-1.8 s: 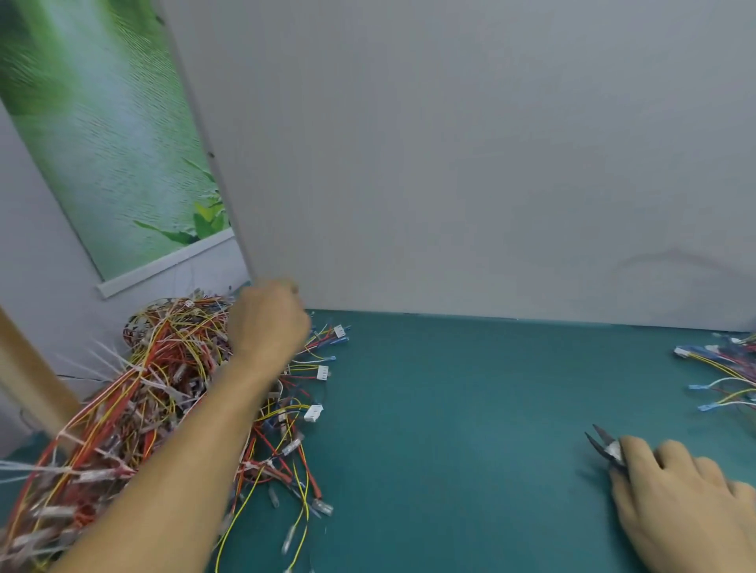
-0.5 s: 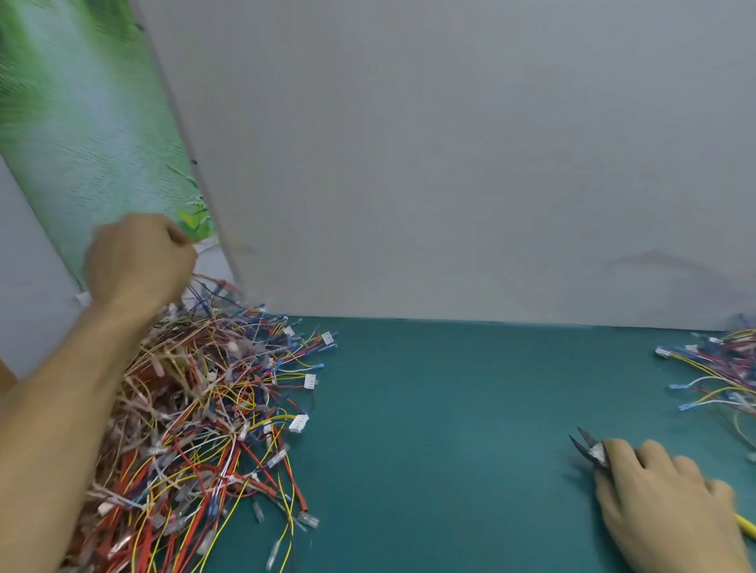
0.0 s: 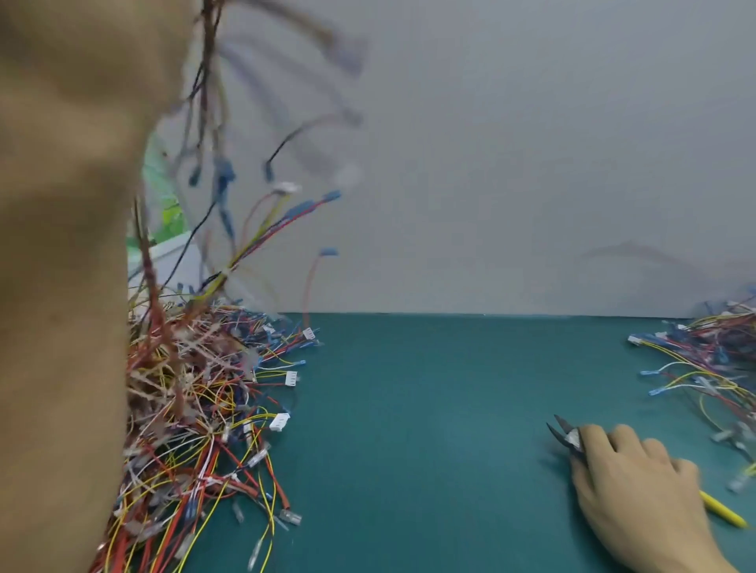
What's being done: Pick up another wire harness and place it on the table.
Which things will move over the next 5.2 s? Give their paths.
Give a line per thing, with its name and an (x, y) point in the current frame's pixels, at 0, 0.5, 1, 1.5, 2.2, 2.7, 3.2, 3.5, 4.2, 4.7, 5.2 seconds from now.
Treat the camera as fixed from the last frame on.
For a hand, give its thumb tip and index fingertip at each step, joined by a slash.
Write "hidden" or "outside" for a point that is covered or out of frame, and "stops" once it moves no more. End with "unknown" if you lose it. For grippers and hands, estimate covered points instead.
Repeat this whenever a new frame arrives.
yellow-handled cutting pliers: (580, 439) (583, 433) (587, 425) (589, 447) (582, 443) (730, 404) (627, 442) (709, 519) (621, 411) (639, 471) (667, 493)
red and yellow wire harness: (274, 347) (365, 408) (449, 465) (444, 475) (435, 490) (553, 412) (470, 442) (497, 447) (479, 423) (487, 443) (479, 465)
red and yellow wire harness: hidden hidden (252, 420) (302, 402) (307, 373) (225, 376) (148, 379) (172, 375) stops

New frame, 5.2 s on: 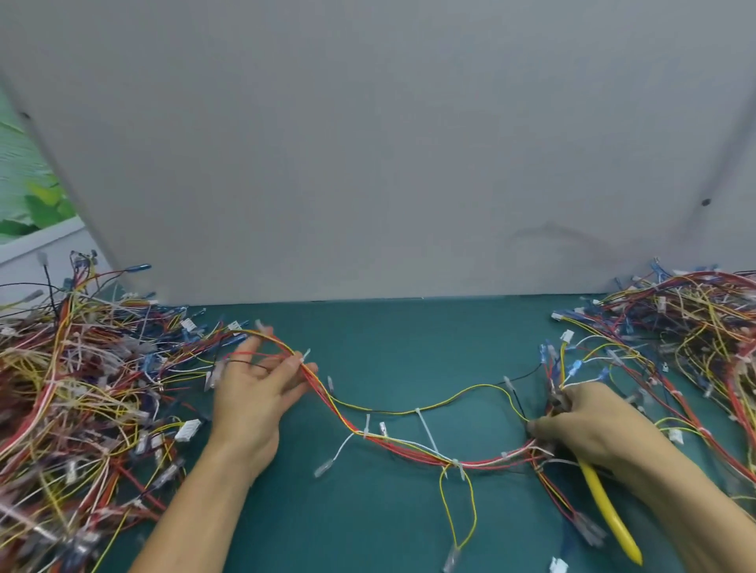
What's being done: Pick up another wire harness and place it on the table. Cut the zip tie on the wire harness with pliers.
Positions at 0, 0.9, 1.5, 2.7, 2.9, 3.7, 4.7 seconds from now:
yellow-handled cutting pliers: (581, 461) (566, 448) (564, 449) (621, 452) (651, 414) (603, 451) (610, 404)
red and yellow wire harness: (413, 454) (414, 525) (413, 466) (403, 511) (409, 518) stops
left hand: (297, 358)/(284, 333) (353, 395)/(363, 355) (308, 369)/(294, 337) (283, 446)/(208, 398) (308, 393)/(303, 354) (392, 360)/(413, 356) (510, 447)/(528, 430)
right hand: (529, 429)/(551, 441) (494, 414)/(518, 413) (525, 407)/(545, 415) (585, 409)/(616, 397) (611, 365)/(609, 345) (520, 424)/(579, 413) (575, 402)/(572, 403)

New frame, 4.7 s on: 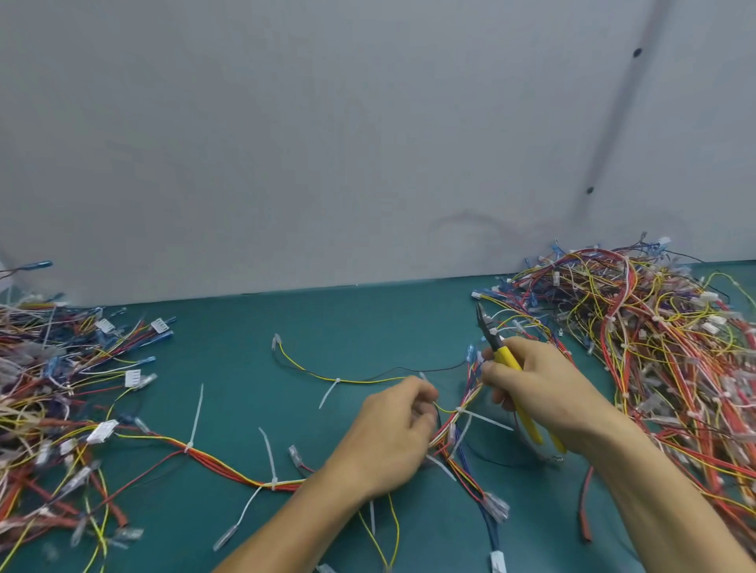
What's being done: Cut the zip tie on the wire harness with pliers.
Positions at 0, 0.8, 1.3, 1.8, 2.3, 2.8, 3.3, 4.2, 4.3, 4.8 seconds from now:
yellow-handled cutting pliers: (508, 364) (474, 379) (471, 392) (485, 420) (476, 415) (473, 416) (470, 412) stops
white zip tie tails: (484, 419) (443, 405) (413, 393) (414, 395) (413, 393) (414, 391) (413, 390) (413, 390) (412, 390) (405, 384)
left hand: (427, 411)/(442, 394) (449, 397)/(450, 400) (427, 403)/(432, 407) (422, 400)/(431, 404) (424, 397)/(431, 402) (424, 396)/(430, 403) (424, 394)/(427, 402) (425, 394)/(429, 401) (424, 394)/(428, 401) (415, 386)/(421, 394)
right hand: (481, 366)/(479, 367) (464, 404)/(461, 390) (476, 408)/(480, 402) (500, 422)/(491, 411) (490, 414)/(486, 407) (488, 413)/(484, 408) (485, 405)/(481, 401) (475, 402)/(472, 401) (476, 400)/(475, 401) (484, 405)/(484, 402)

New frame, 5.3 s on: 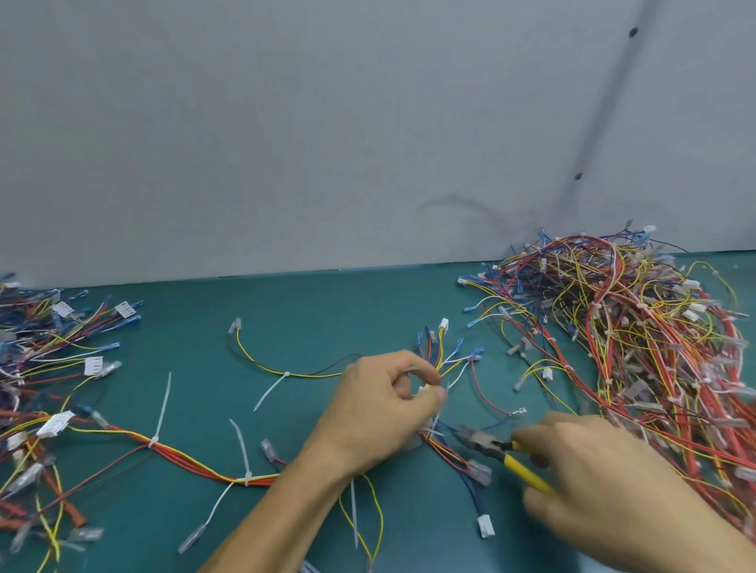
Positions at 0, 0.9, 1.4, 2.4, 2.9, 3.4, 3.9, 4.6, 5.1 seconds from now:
yellow-handled cutting pliers: (508, 457) (478, 457) (475, 456) (546, 443) (477, 436) (446, 443) (445, 417) (445, 418) (373, 375)
white zip tie tails: (418, 383) (415, 429) (415, 430) (358, 365) (383, 395) (374, 382) (375, 383) (366, 378) (240, 295)
left hand: (435, 390)/(440, 389) (429, 402)/(413, 419) (427, 403)/(409, 422) (366, 414)/(365, 400) (394, 411)/(395, 422) (390, 404)/(384, 414) (391, 406)/(385, 414) (383, 402)/(382, 408) (237, 325)/(262, 325)
right hand: (510, 471)/(519, 449) (488, 466)/(499, 454) (488, 465)/(501, 453) (555, 458)/(542, 418) (475, 442)/(482, 411) (452, 449)/(463, 435) (472, 420)/(473, 408) (467, 418)/(480, 406) (381, 375)/(379, 367)

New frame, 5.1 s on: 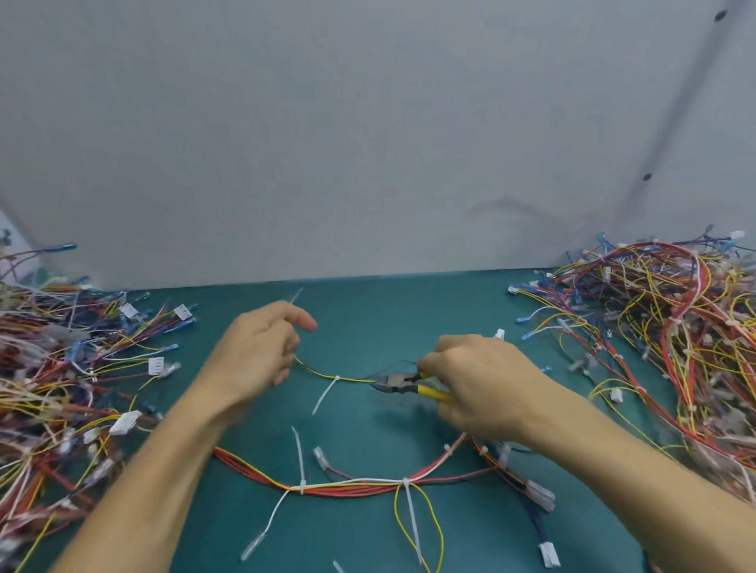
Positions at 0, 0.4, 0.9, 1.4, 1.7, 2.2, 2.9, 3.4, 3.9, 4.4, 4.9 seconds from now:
yellow-handled cutting pliers: (423, 388) (387, 376) (384, 381) (379, 382) (379, 383) (457, 416) (479, 489) (469, 481) (462, 477) (466, 472) (467, 470)
white zip tie tails: (292, 302) (329, 367) (332, 350) (331, 344) (324, 340) (277, 295) (391, 464) (378, 433) (377, 430) stops
left hand: (288, 331)/(312, 332) (335, 378)/(339, 362) (335, 353)/(311, 387) (334, 352)/(315, 381) (330, 350)/(327, 366) (310, 302)/(316, 305) (412, 514)/(408, 462) (393, 455)/(382, 476) stops
right hand: (432, 388)/(429, 379) (406, 374)/(398, 364) (394, 380)/(390, 368) (392, 385)/(398, 380) (395, 383)/(398, 380) (464, 423)/(470, 419) (527, 516)/(509, 495) (523, 497)/(500, 478) (487, 449)/(480, 455) (495, 440)/(478, 445) (490, 445)/(479, 445)

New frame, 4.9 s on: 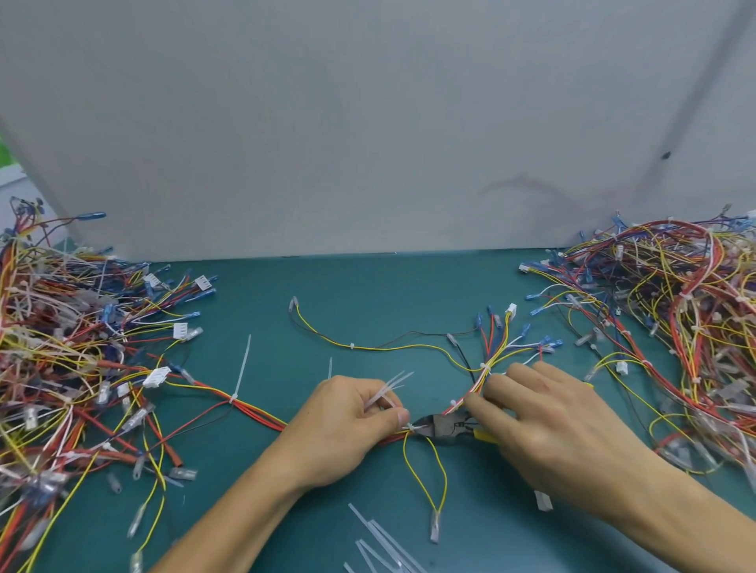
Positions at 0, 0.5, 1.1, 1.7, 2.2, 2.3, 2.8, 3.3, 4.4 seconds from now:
yellow-handled cutting pliers: (475, 430) (470, 430) (448, 408) (472, 416) (430, 430) (429, 432) (427, 431) (429, 435) (326, 399)
red and yellow wire harness: (360, 437) (358, 438) (367, 438) (412, 439) (407, 443) (406, 444) (403, 444) (405, 446) (371, 433)
white zip tie tails: (390, 388) (391, 388) (332, 324) (354, 389) (352, 386) (351, 386) (351, 386) (356, 393) (275, 362)
left hand: (405, 409)/(395, 429) (408, 411)/(397, 427) (341, 365)/(352, 372) (374, 410)/(372, 404) (374, 404)/(371, 416) (373, 405)/(369, 415) (373, 404)/(367, 414) (380, 414)/(376, 417) (290, 381)/(291, 380)
right hand: (498, 408)/(488, 408) (493, 401)/(484, 409) (452, 421)/(446, 403) (462, 424)/(472, 403) (436, 439)/(446, 421) (435, 443)/(450, 422) (435, 440)/(443, 420) (441, 443)/(464, 430) (330, 402)/(351, 401)

